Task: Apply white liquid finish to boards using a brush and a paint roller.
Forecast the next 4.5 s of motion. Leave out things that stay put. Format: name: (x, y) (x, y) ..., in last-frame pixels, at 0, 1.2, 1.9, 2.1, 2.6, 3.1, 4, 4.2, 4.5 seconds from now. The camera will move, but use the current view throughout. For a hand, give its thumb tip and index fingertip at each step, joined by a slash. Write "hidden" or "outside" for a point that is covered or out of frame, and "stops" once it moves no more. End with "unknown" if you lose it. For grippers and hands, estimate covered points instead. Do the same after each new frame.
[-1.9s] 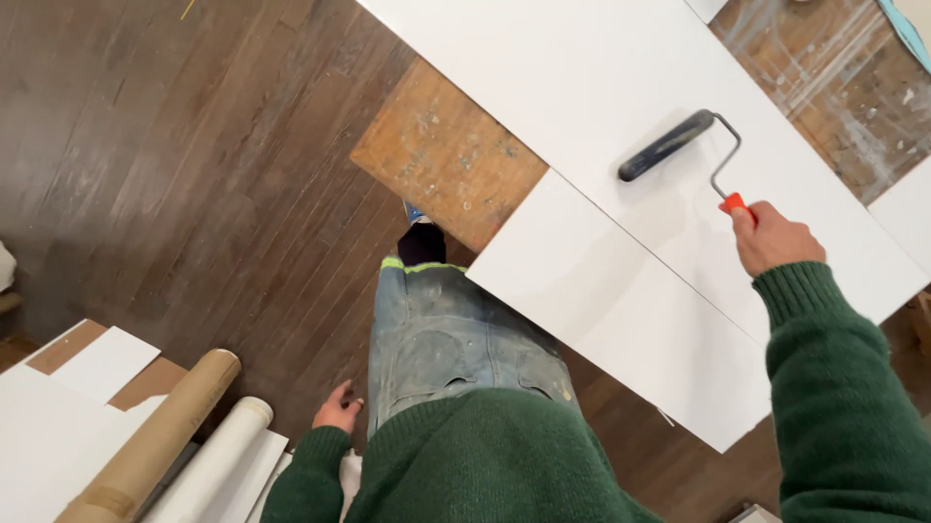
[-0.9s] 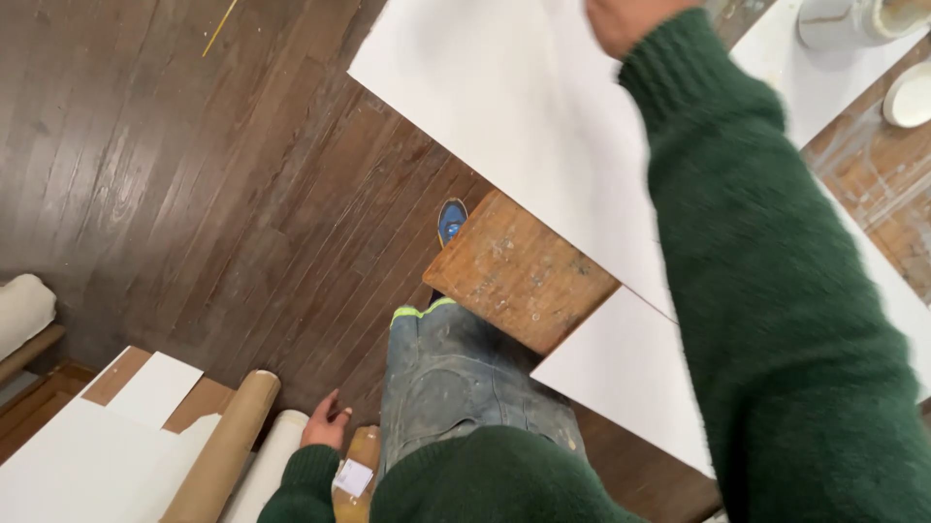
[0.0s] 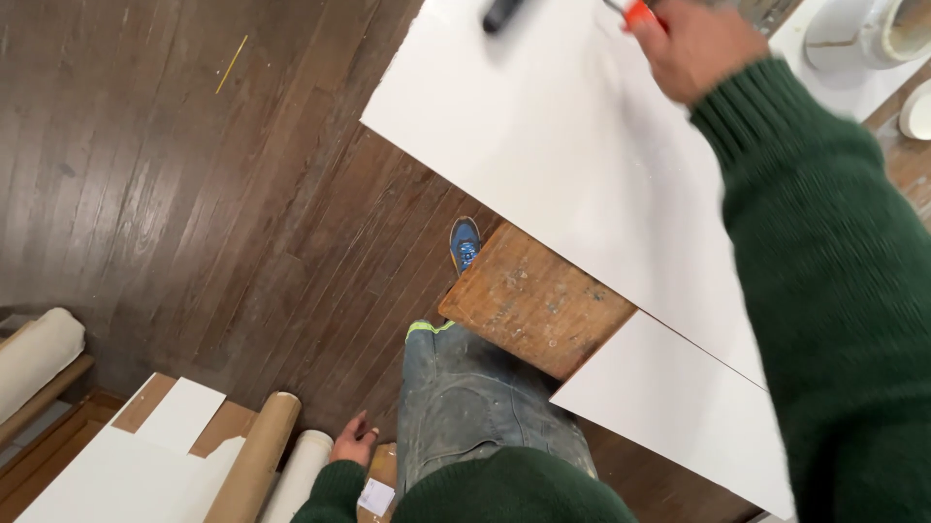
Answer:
paint roller with orange handle: (567, 7) (496, 162) (694, 281) (738, 338) (815, 421) (666, 292) (819, 405) (842, 437) (821, 415)
left hand: (375, 430)/(363, 411) (399, 405)/(386, 389) (422, 425)/(405, 408) (426, 433)/(408, 415) (432, 453)/(412, 435) (433, 470)/(414, 454) (476, 468)/(457, 453) (492, 472)/(473, 456) (492, 487)/(471, 472)
right hand: (646, 28)/(663, 39) (539, 214)/(561, 226) (737, 329)/(748, 326) (774, 390)/(780, 385) (858, 475)/(862, 474) (721, 340)/(724, 332) (867, 457)/(864, 446) (893, 485)/(891, 475) (871, 475)/(869, 460)

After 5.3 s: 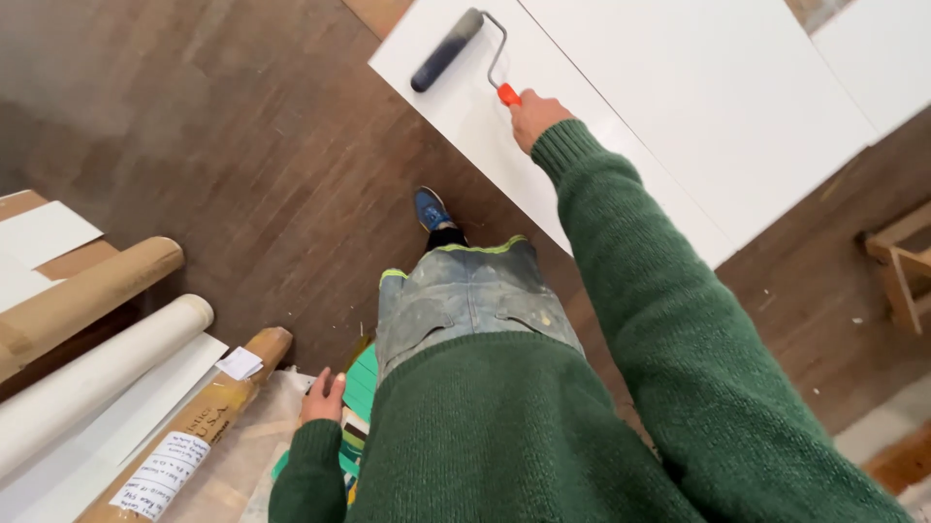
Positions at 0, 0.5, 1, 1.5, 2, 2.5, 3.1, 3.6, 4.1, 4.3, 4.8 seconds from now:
paint roller with orange handle: (473, 58) (630, 246) (673, 309) (437, 77) (457, 96) (602, 266) (672, 359) (652, 178) (580, 241) (509, 256) (437, 272)
left hand: (342, 379)/(326, 371) (361, 346)/(345, 334) (358, 347)/(342, 335) (338, 355)/(323, 345) (333, 353)/(321, 344) (345, 337)/(332, 323) (354, 337)/(340, 321) (345, 341)/(330, 326) (477, 314)/(479, 290) (525, 308)/(529, 284) (475, 303)/(480, 292)
right hand: (518, 114)/(531, 118) (663, 288)/(667, 288) (707, 357)/(711, 349) (478, 127)/(492, 131) (495, 144)/(508, 149) (630, 313)/(635, 311) (698, 398)/(703, 396) (693, 220)/(690, 224) (613, 308)/(593, 302) (553, 326)/(540, 325) (570, 316)/(568, 296)

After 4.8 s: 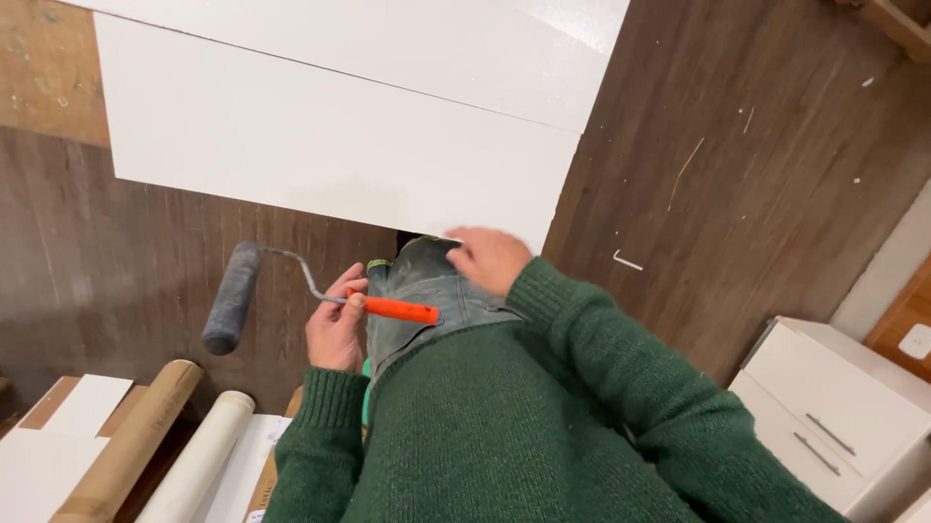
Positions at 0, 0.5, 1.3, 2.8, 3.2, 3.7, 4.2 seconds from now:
paint roller with orange handle: (298, 291) (271, 324) (286, 307) (289, 312) (285, 318) (290, 311) (285, 320)
left hand: (358, 296)/(361, 281) (332, 321)/(332, 310) (344, 311)/(345, 301) (348, 320)/(349, 311) (343, 325)/(344, 315) (348, 320)/(349, 312) (342, 325)/(343, 316)
right hand: (454, 254)/(449, 234) (508, 129)/(503, 95) (577, 200)/(588, 181) (540, 138)/(514, 119) (562, 118)/(579, 102) (533, 143)/(527, 109) (552, 113)/(555, 104)

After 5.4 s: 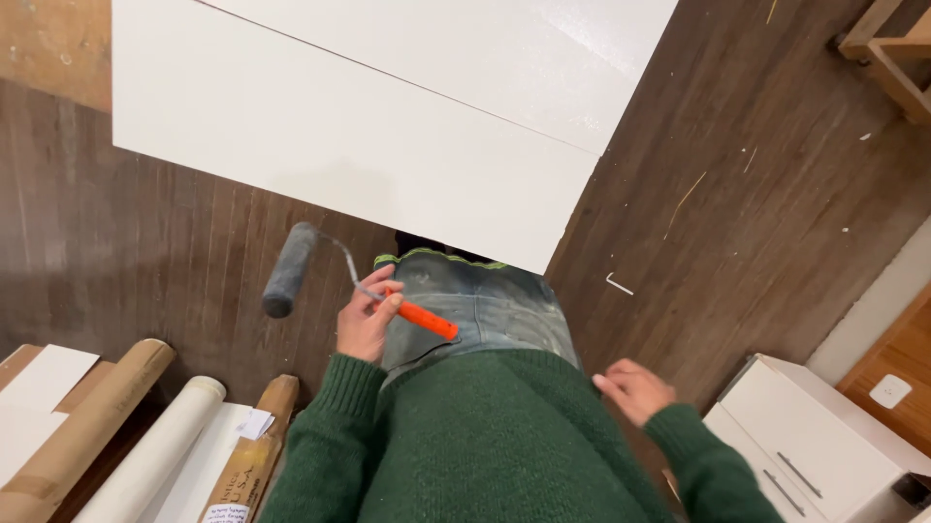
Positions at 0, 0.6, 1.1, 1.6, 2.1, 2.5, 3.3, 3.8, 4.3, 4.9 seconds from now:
paint roller with orange handle: (345, 276) (491, 204) (469, 24) (645, 120) (571, 128) (561, 136) (522, 75) (689, 144) (666, 154) (510, 116)
left hand: (399, 300)/(399, 289) (490, 310)/(473, 251) (385, 339)/(373, 319) (390, 335)/(380, 318) (375, 347)/(366, 332) (370, 359)/(365, 351) (349, 350)/(345, 341) (374, 346)/(368, 340) (395, 350)/(385, 340) (357, 362)/(347, 354)
right hand: (593, 376)/(593, 380) (543, 287)/(535, 274) (535, 34)/(557, 45) (692, 155)/(714, 156) (629, 157)/(653, 159) (620, 170)/(644, 171) (581, 113)/(611, 120) (744, 184)/(767, 190) (723, 195)/(735, 194) (539, 202)/(556, 197)

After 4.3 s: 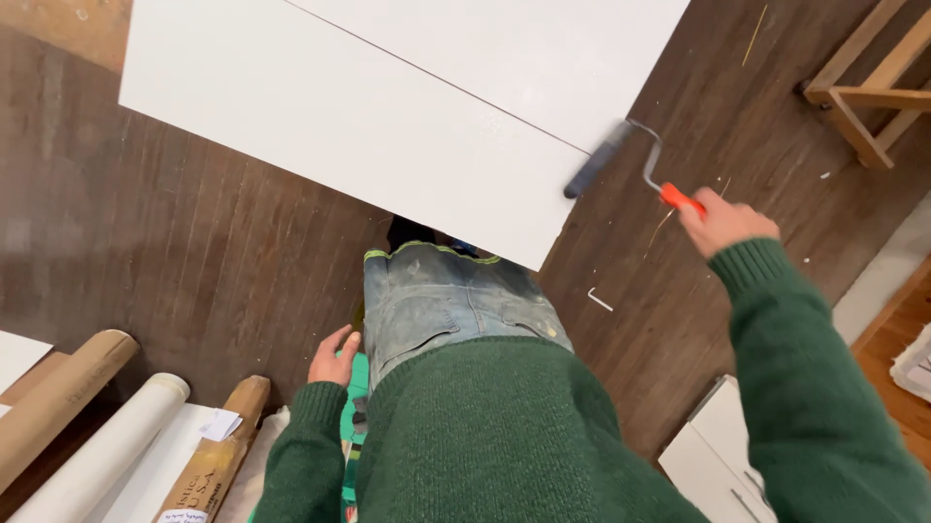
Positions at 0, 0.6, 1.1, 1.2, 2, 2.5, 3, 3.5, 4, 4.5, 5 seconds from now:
paint roller with orange handle: (636, 164) (493, 105) (392, 99) (319, 128) (121, 174) (118, 174) (121, 176) (179, 158) (337, 3) (391, 17) (544, 111)
left hand: (355, 335)/(346, 325) (314, 344)/(304, 337) (269, 308)/(269, 293) (267, 281)/(273, 259) (188, 232)/(184, 206) (185, 231)/(182, 207) (184, 231)/(182, 207) (234, 225)/(238, 198) (276, 272)/(274, 233) (294, 299)/(287, 267) (326, 344)/(312, 322)
right hand: (684, 206)/(694, 208) (513, 191)/(529, 189) (428, 182)/(427, 197) (373, 199)/(362, 221) (356, 113)/(369, 71) (359, 102)/(372, 62) (332, 151)/(350, 153) (250, 241)/(260, 237) (398, 82)/(395, 47) (454, 64)/(461, 51) (604, 147)/(605, 131)

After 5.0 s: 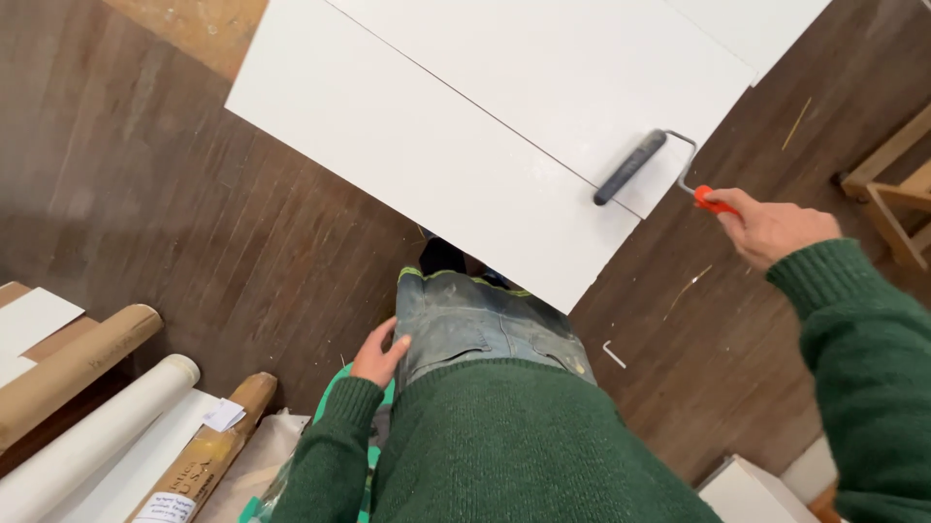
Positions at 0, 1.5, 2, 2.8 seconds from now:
paint roller with orange handle: (666, 173) (635, 261) (620, 223) outside
left hand: (407, 340)/(394, 317) (333, 311)/(315, 297) (310, 306)/(294, 294) (296, 289)/(279, 284)
right hand: (720, 215)/(719, 201) (599, 337)/(584, 332) (561, 288)/(562, 286) (649, 8)/outside

